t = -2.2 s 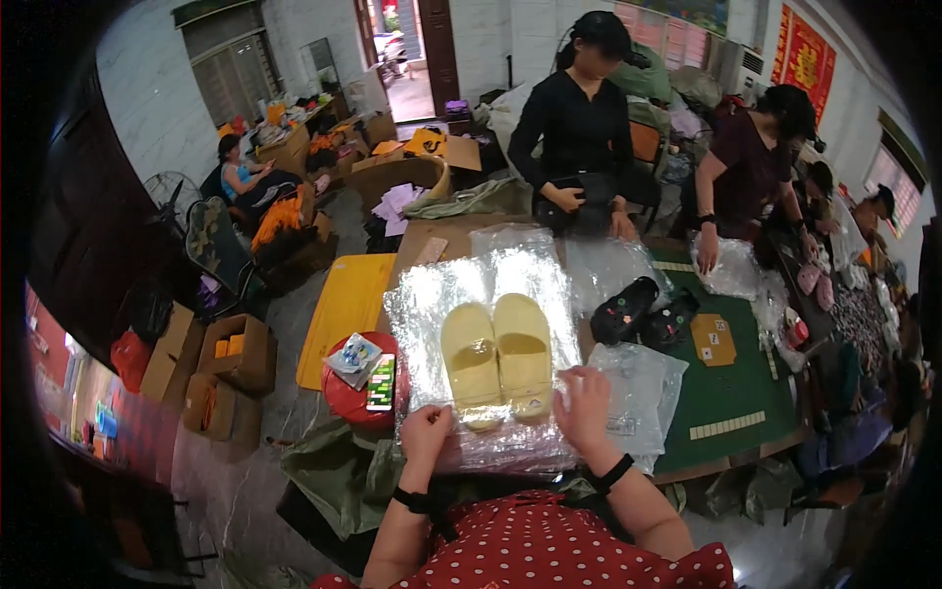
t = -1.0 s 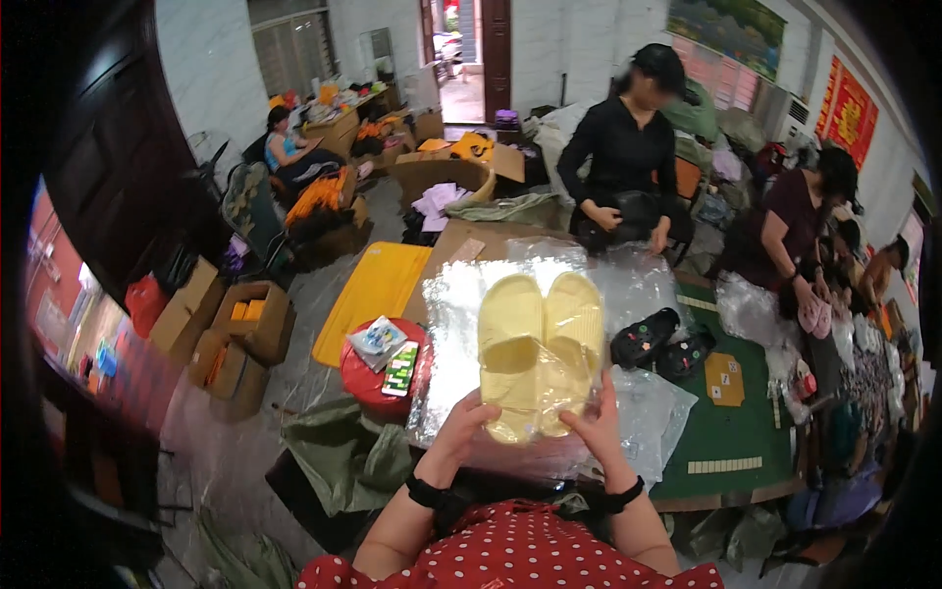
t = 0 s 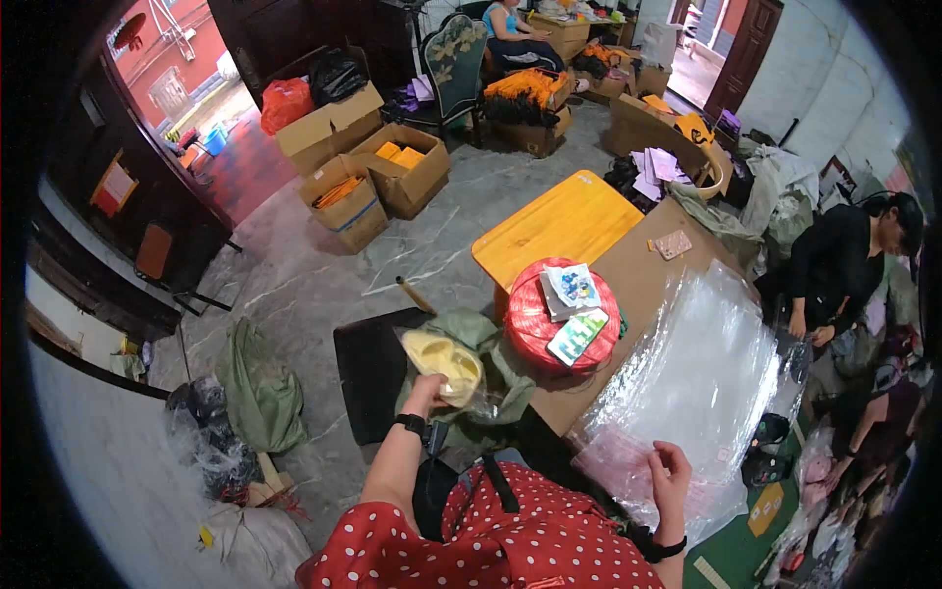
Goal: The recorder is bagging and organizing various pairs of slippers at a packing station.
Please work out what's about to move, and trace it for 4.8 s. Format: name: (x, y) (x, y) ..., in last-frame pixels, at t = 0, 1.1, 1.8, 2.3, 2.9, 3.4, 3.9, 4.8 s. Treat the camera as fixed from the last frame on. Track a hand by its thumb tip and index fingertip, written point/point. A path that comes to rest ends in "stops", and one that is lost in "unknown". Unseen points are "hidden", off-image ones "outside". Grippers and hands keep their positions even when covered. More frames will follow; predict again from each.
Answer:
frosted zip bag with slipper print: (718, 513) (718, 513) (718, 513) (763, 451) (726, 492) (697, 385) (683, 380) (665, 381)
left hand: (451, 376)/(447, 372) (441, 396)/(431, 401) (582, 416)/(591, 393) (691, 509)/(705, 491) (725, 437)/(734, 422) (718, 336)/(732, 284) (661, 479)/(687, 436) (660, 482)/(672, 442)
right hand: (653, 458)/(657, 449) (670, 469)/(674, 464) (717, 483)/(716, 493) (766, 474)/(763, 473) (750, 515)/(742, 491) (714, 471)/(702, 467) (756, 499)/(760, 499) (743, 464)/(764, 452)

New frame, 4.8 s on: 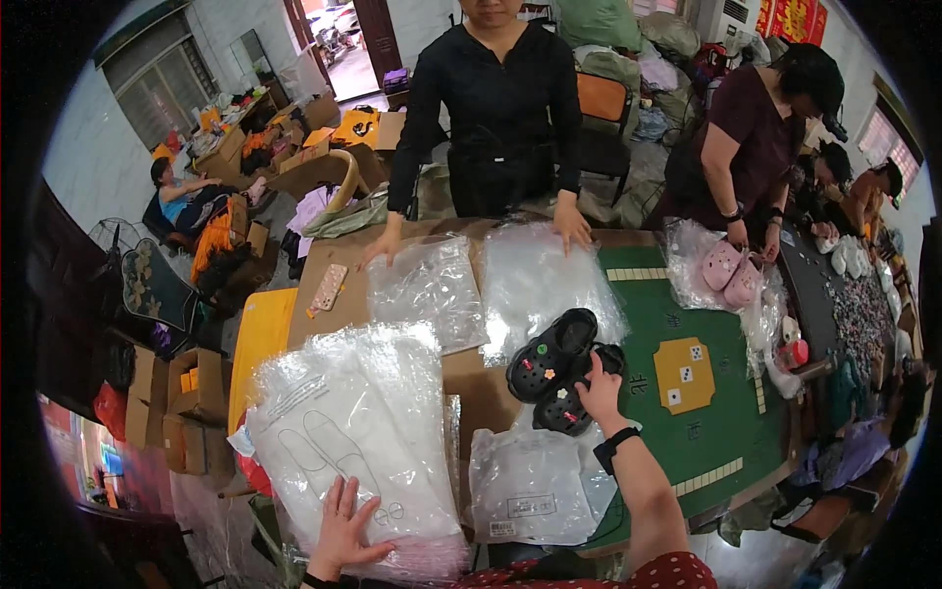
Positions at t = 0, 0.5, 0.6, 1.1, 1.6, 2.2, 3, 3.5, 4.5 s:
frosted zip bag with slipper print: (350, 449) (350, 449) (350, 449) (350, 443) (347, 449) (305, 432) (331, 444) (341, 428) (349, 423)
pair of black clogs with charms: (567, 371) (556, 375) (555, 377) (628, 430) outside (291, 558) outside outside outside
left hand: (394, 546)/(378, 505) (396, 546)/(381, 504) (397, 547)/(380, 504) (395, 547)/(379, 495) (371, 554)/(359, 518) (385, 549)/(372, 510) (354, 526)/(353, 510) (350, 510)/(350, 492) (348, 499)/(354, 475)
right hand: (582, 387)/(595, 354) (588, 371)/(574, 351) (590, 374)/(580, 356) (670, 410)/(686, 393) (502, 558)/(513, 533) (382, 502)/(423, 481) (595, 542)/(617, 517) (543, 588)/(550, 570) outside/(427, 567)

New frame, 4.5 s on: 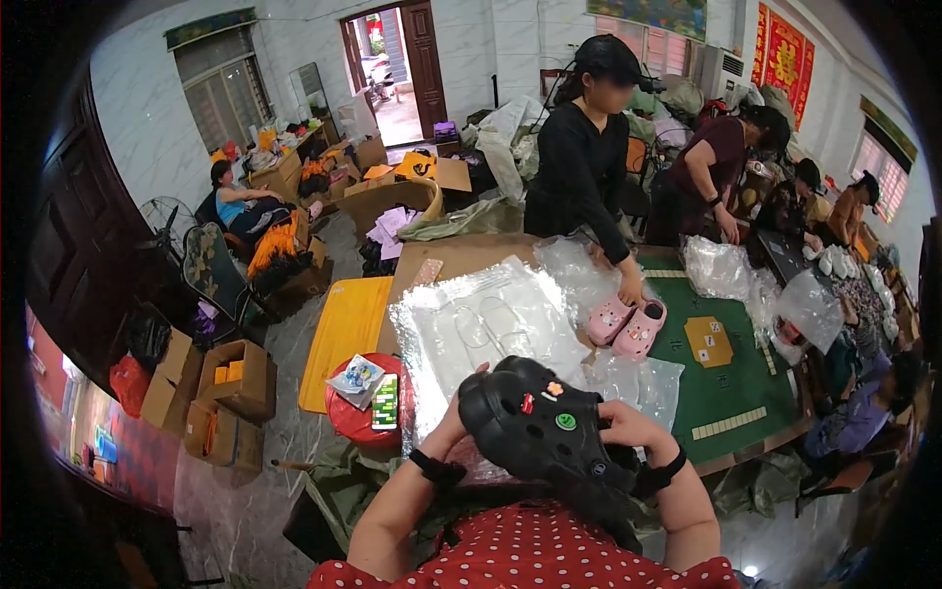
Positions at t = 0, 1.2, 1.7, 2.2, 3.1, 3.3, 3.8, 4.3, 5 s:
frosted zip bag with slipper print: (493, 333) (456, 325) (485, 335) (466, 329) (469, 323) (472, 329) (469, 329) (460, 337) (475, 322)
pair of black clogs with charms: (545, 430) (588, 437) (518, 450) (530, 427) (536, 428) (540, 427) (534, 422) (532, 416) (538, 407)
left hand: (494, 389)/(498, 371) (457, 402)/(459, 376) (479, 406)/(468, 367) (452, 398)/(441, 378) (452, 399)/(449, 392) (465, 414)/(459, 395) (465, 404)/(457, 402) (452, 418)/(450, 414) (461, 419)/(464, 406)
right hand: (585, 444)/(573, 427) (623, 455)/(612, 434) (565, 460)/(552, 444) (567, 445)/(580, 433) (570, 448)/(587, 441) (573, 447)/(588, 441) (561, 446)/(574, 440) (562, 440)/(565, 416) (571, 425)/(578, 412)

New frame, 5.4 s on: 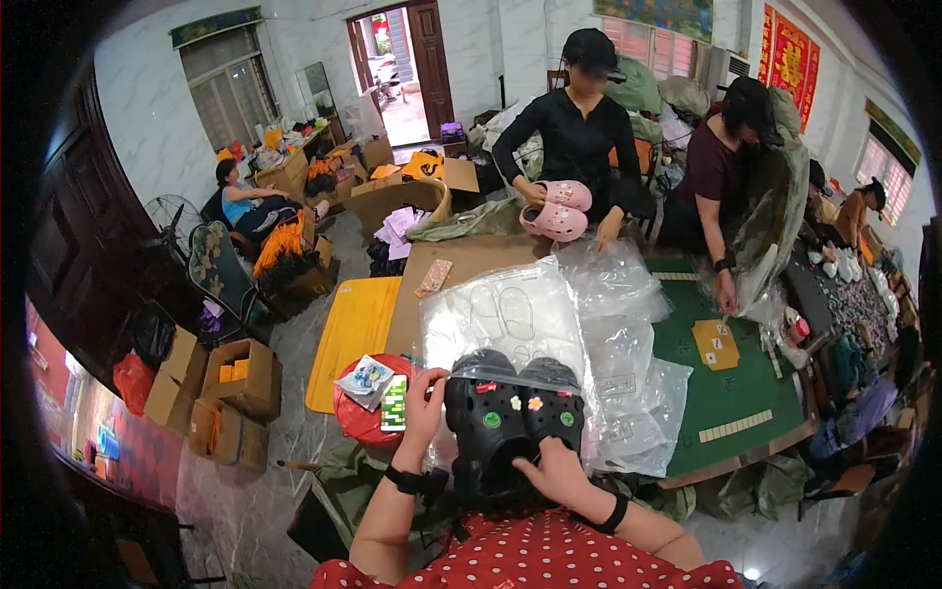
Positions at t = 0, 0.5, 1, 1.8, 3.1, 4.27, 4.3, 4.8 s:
frosted zip bag with slipper print: (503, 321) (501, 322) (498, 324) (553, 312) (495, 312) (513, 304) (514, 304) (495, 316)
left hand: (443, 383)/(445, 375) (446, 405)/(451, 395) (449, 404)/(454, 390) (481, 368)/(483, 344) (450, 397)/(450, 391) (455, 410)/(449, 394) (454, 409)/(448, 395) (451, 411)/(447, 411)
right hand: (521, 462)/(543, 449) (544, 480)/(540, 448) (506, 457)/(473, 426) (518, 455)/(491, 425) (523, 441)/(499, 417) (597, 375)/(583, 360) (597, 375)/(582, 361) (589, 372)/(578, 367)

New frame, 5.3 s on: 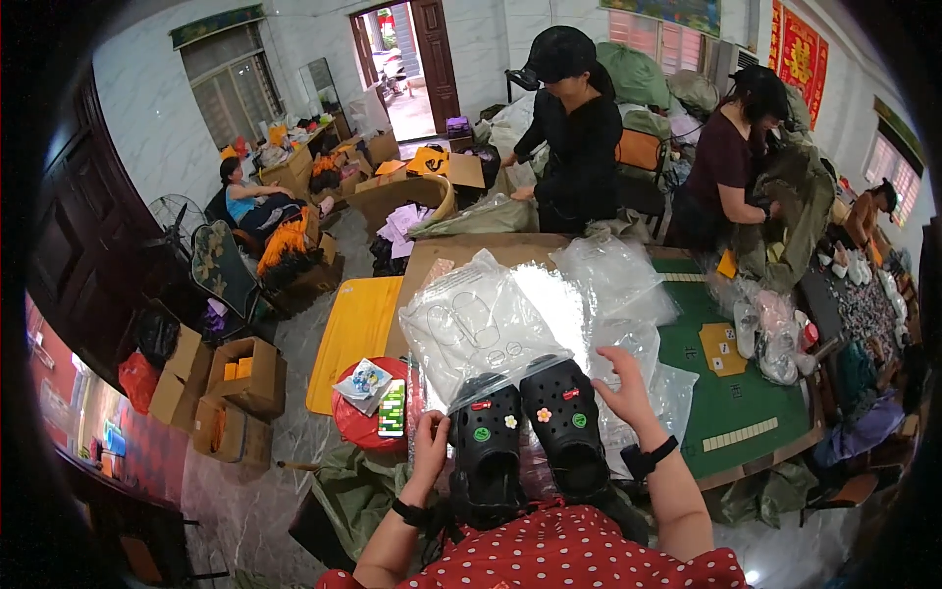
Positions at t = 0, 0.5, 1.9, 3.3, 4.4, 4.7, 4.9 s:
frosted zip bag with slipper print: (480, 327) (473, 323) (469, 317) (499, 326) (512, 328) (518, 332) (523, 332)
left hand: (447, 420)/(444, 418) (470, 433)/(447, 411) (459, 431)/(445, 406) (472, 431)/(462, 417) stops
right hand: (600, 376)/(609, 347) (575, 383)/(579, 346) (568, 358)/(569, 343) (611, 375)/(596, 365) (608, 377)/(605, 377) (612, 383)/(609, 382) (617, 388)/(612, 388)

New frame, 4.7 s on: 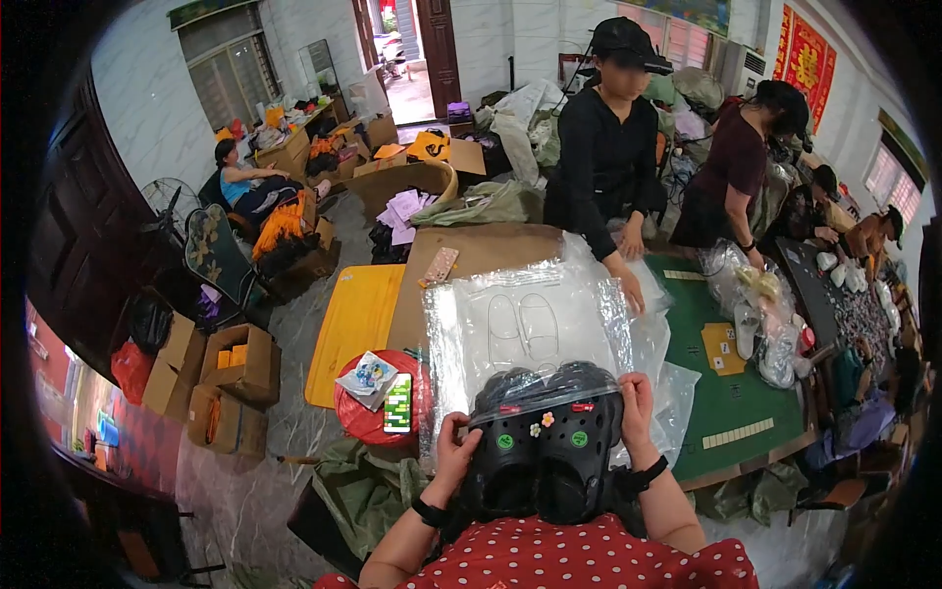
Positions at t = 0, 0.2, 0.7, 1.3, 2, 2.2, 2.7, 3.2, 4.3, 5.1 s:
left hand: (481, 432)/(468, 418) (480, 432)/(468, 419) (477, 425)/(464, 413) (473, 428)/(460, 415) (472, 429)/(457, 418) (473, 430)/(458, 422) (473, 429)/(459, 423) (524, 420)/(524, 399) (502, 418)/(504, 410) (495, 435)/(499, 429)
right hand: (625, 384)/(623, 382) (630, 388)/(625, 388) (612, 389)/(606, 369) (608, 391)/(599, 376) (602, 384)/(608, 382) (608, 387)/(614, 389) (607, 385)/(609, 390) (601, 380)/(588, 389) (599, 396)/(586, 376) (590, 411)/(596, 401)

